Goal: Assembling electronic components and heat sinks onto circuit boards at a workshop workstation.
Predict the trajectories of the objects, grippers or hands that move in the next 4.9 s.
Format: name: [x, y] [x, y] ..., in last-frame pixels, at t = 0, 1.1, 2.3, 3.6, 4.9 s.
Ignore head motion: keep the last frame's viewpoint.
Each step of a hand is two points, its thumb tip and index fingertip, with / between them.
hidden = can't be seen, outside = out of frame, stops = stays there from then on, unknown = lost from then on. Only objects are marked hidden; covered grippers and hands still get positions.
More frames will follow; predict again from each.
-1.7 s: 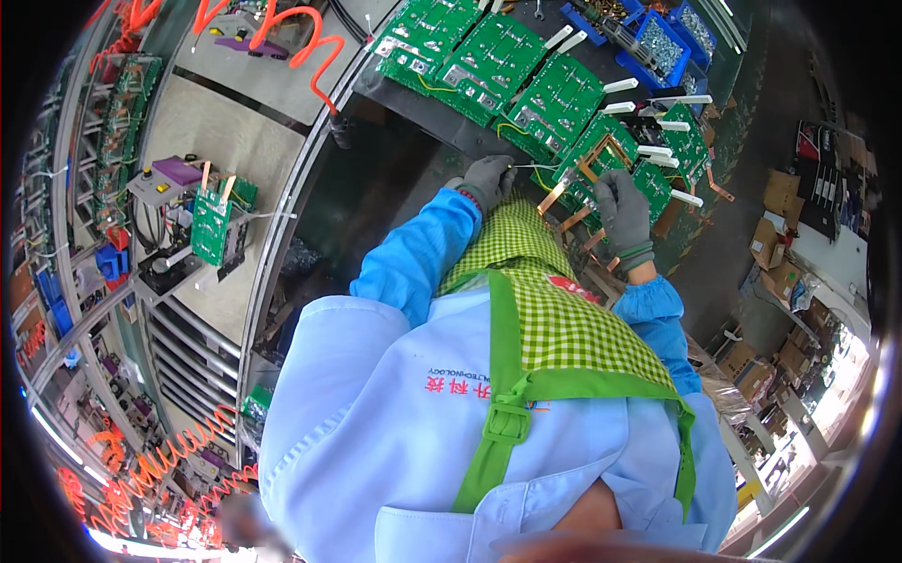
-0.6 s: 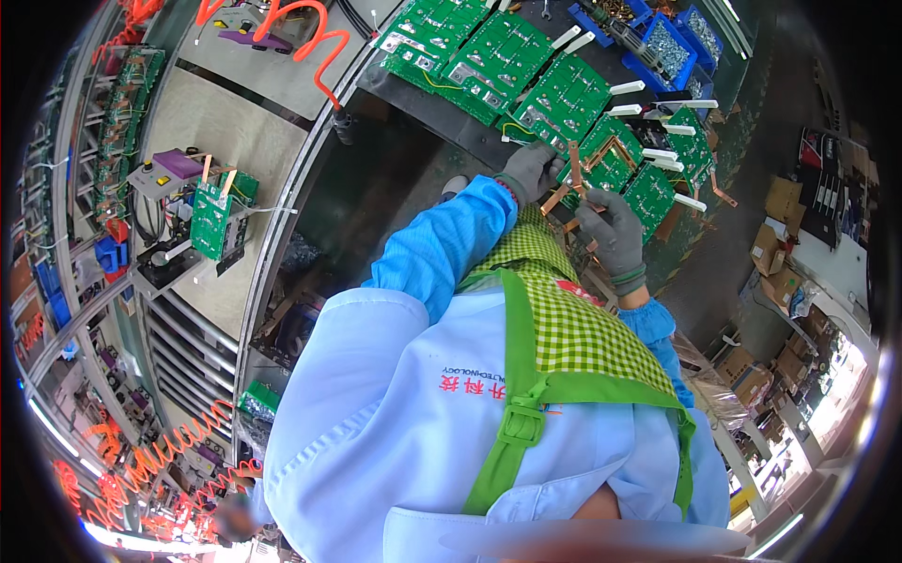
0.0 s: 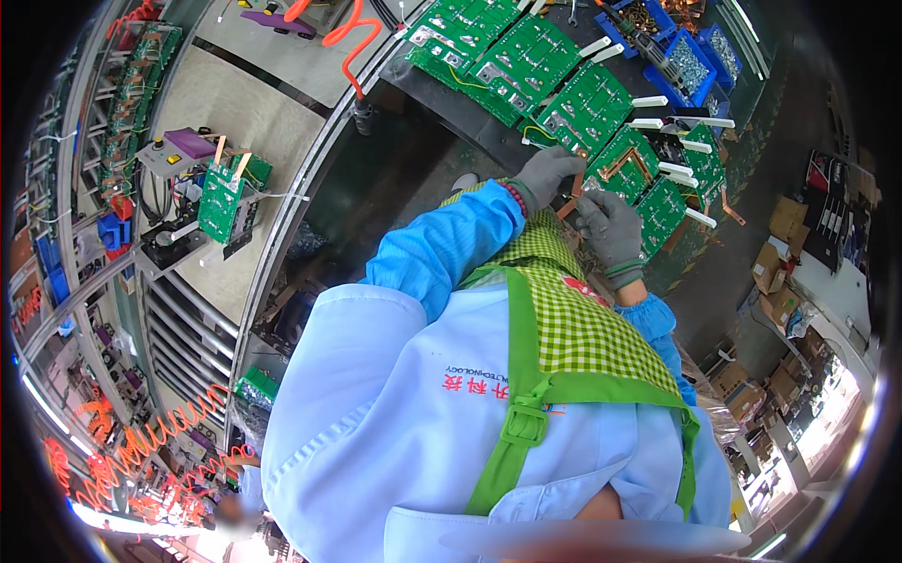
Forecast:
bent copper strip: [576, 186] [558, 165] [561, 164] hidden hidden
left hand: [580, 160]/[580, 164] [563, 167]/[557, 180] [566, 165]/[563, 171] [579, 168]/[574, 177] [582, 168]/[577, 172]
right hand: [584, 198]/[584, 198] [701, 115]/[699, 105] [684, 86]/[678, 79] [586, 168]/[583, 157] [588, 161]/[587, 152]

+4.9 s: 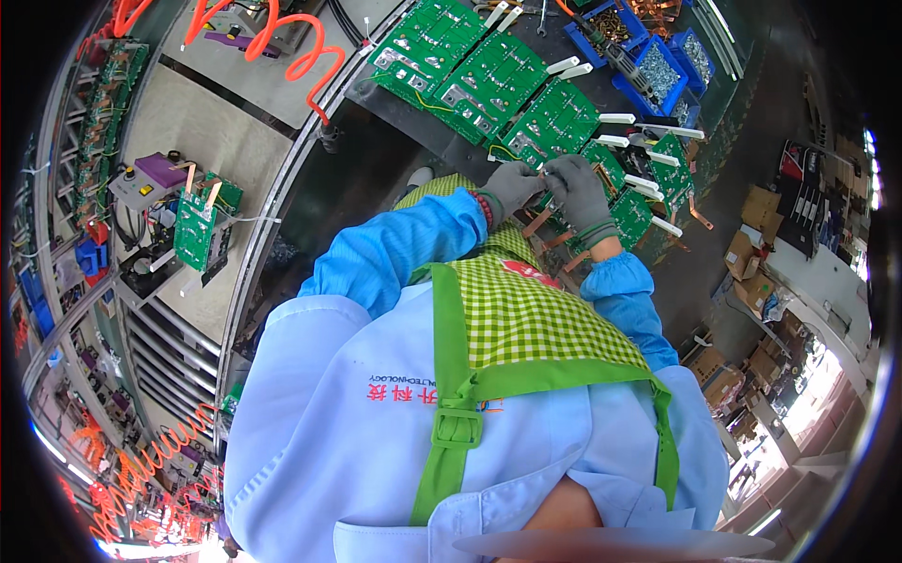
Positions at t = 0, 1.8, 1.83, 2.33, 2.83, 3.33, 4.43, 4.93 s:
bent copper strip: hidden hidden hidden hidden [585, 179] [585, 179] [575, 181] [578, 158]
left hand: [546, 182]/[541, 186] [551, 182]/[546, 187] [551, 181]/[546, 186] [540, 186]/[539, 189] [478, 166]/[486, 164] [506, 143]/[514, 144] stops
right hand: [551, 178]/[551, 168] [549, 175]/[559, 169] [549, 177]/[559, 170] [567, 163]/[577, 152] [608, 183]/[616, 177] [614, 191]/[618, 188] [589, 187]/[589, 179] [597, 183]/[595, 175]

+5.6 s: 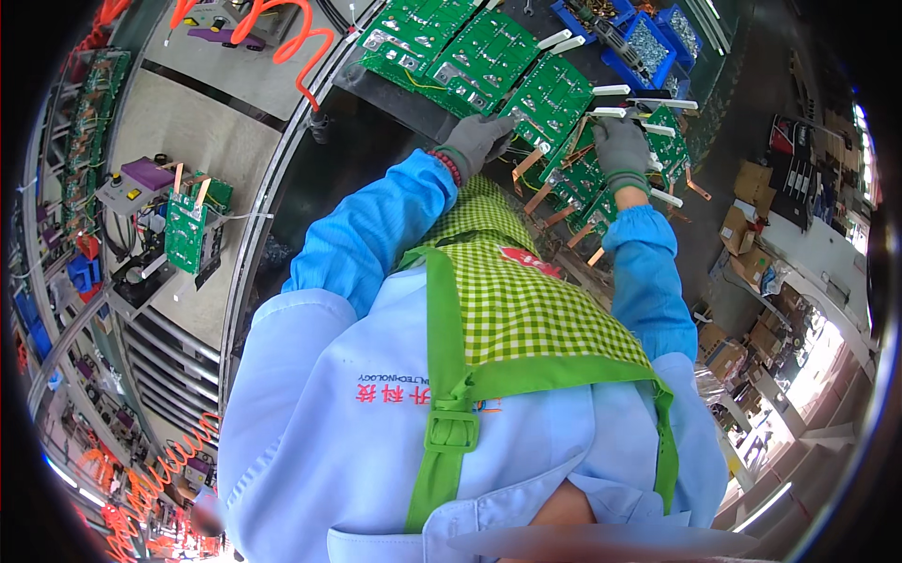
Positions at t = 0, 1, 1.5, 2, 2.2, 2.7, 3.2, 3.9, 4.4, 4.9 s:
bent copper strip: [578, 137] [511, 141] [490, 135] [473, 147] [480, 142] [480, 142] [490, 132] hidden hidden hidden
left hand: [513, 120]/[508, 127] [521, 131]/[520, 132] [500, 136]/[497, 144] [486, 143]/[487, 149] [490, 138]/[490, 148] [486, 132]/[487, 143] [499, 134]/[499, 139] [510, 133]/[509, 137] stops
right hand: [598, 130]/[606, 123] [526, 153]/[514, 155] [706, 95]/[708, 93] [656, 97]/[652, 87] [669, 85]/[665, 81] [632, 66]/[628, 58] [593, 98]/[586, 81] [528, 118]/[525, 107] [523, 126]/[521, 118] [519, 127]/[519, 118]

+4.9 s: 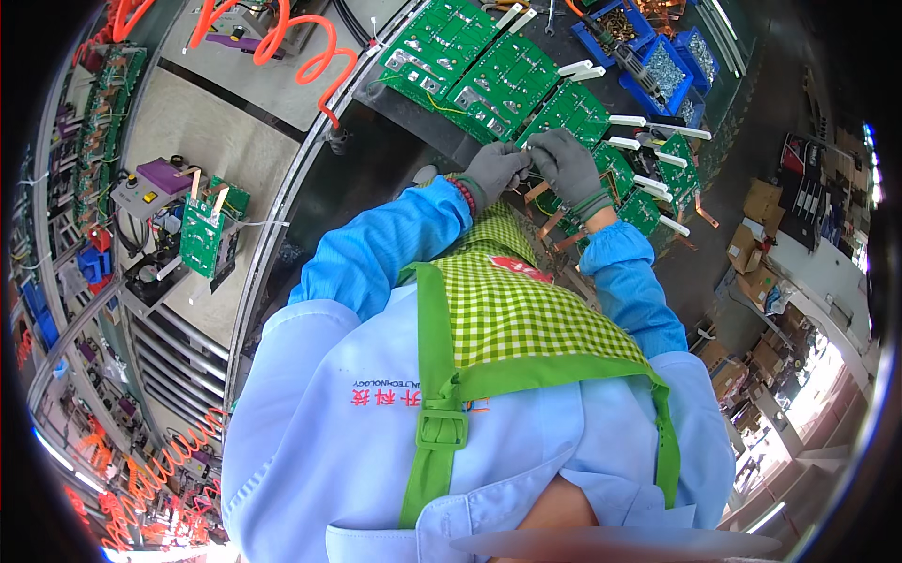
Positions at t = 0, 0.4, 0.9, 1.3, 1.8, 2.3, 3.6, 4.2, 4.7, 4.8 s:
left hand: [529, 157]/[527, 163] [530, 161]/[529, 161] [533, 164]/[537, 163] [532, 159]/[535, 162] [533, 161]/[532, 160] [533, 160]/[534, 160] [516, 160]/[519, 158] [519, 165]/[523, 167] [479, 180]/[477, 166] [457, 185]/[454, 177]
right hand: [537, 154]/[536, 145] [534, 155]/[537, 147] [523, 152]/[546, 149] [530, 150]/[539, 135] [550, 150]/[554, 141] [539, 153]/[541, 143] [520, 156]/[529, 143] [531, 163]/[540, 153] [635, 50]/[633, 36] [626, 45]/[622, 29]

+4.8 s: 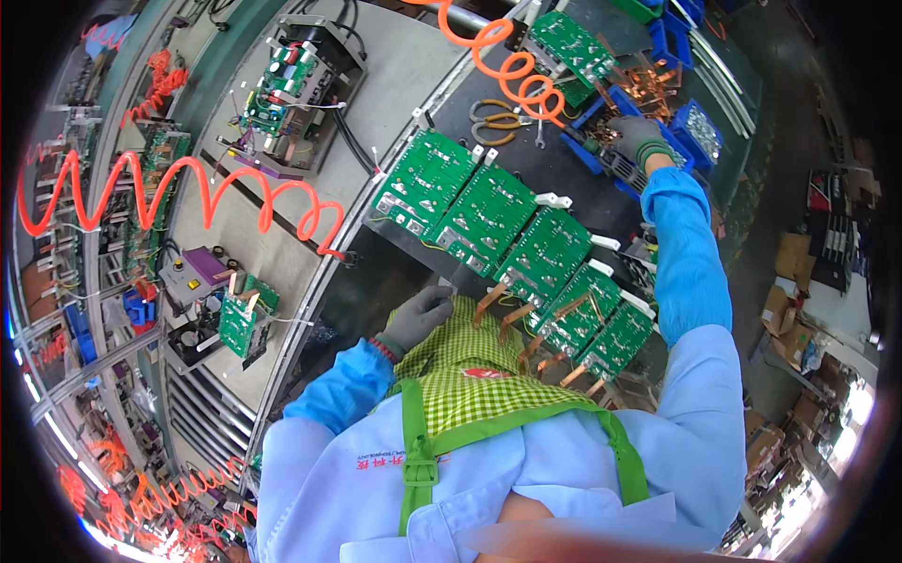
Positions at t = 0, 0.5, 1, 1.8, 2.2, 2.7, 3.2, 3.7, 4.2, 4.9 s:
bent copper strip: [569, 307] [569, 307] [569, 307] [569, 307] [569, 307] [569, 307] [569, 306] [569, 306] [514, 294] [485, 283]
left hand: [450, 307]/[450, 296] [490, 288]/[498, 266] [556, 181]/[576, 189] [482, 251]/[489, 232] [472, 277]/[480, 263] [475, 246]/[489, 240] [441, 277]/[451, 279] [474, 265]/[484, 264] [481, 269]/[490, 268] [488, 261]/[495, 262]
right hand: [620, 139]/[616, 121] [612, 139]/[604, 123] [610, 180]/[606, 162] [611, 139]/[609, 125] [613, 124]/[613, 116] [529, 272]/[535, 243] [582, 319]/[578, 307] [596, 312]/[597, 302] [543, 280]/[554, 288] [492, 274]/[496, 273]

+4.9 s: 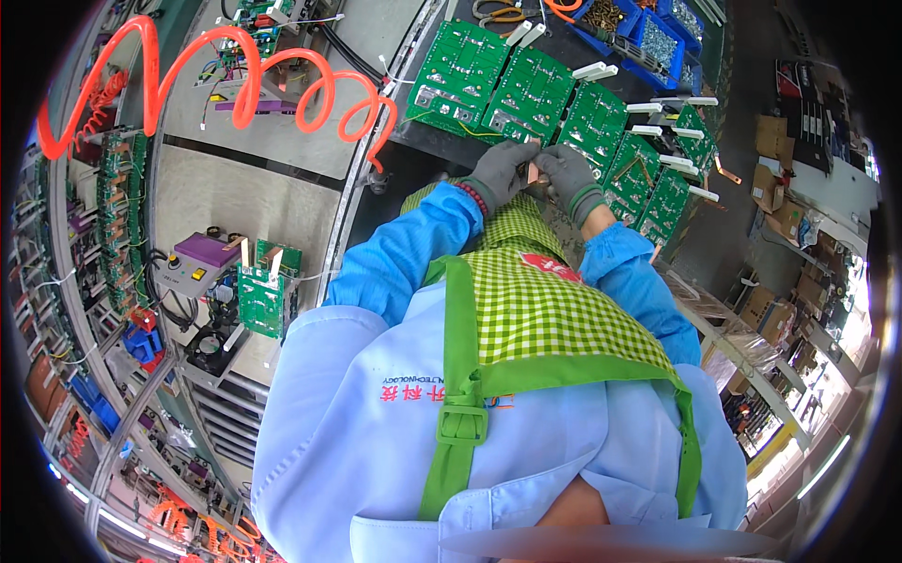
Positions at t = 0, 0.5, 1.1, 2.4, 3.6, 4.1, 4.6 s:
bent copper strip: [533, 167] [522, 168] [510, 168] [511, 165] [521, 153] hidden hidden
left hand: [532, 144]/[537, 145] [532, 149]/[533, 164] [521, 164]/[522, 175] [520, 159]/[520, 170] [528, 155]/[528, 162] [533, 151]/[533, 158] [533, 146]/[534, 156]
right hand: [537, 157]/[538, 157] [643, 130]/[633, 125] [697, 100]/[691, 85] [688, 45]/[686, 42] [631, 78]/[627, 66] [543, 153]/[537, 140] [550, 138]/[545, 126]

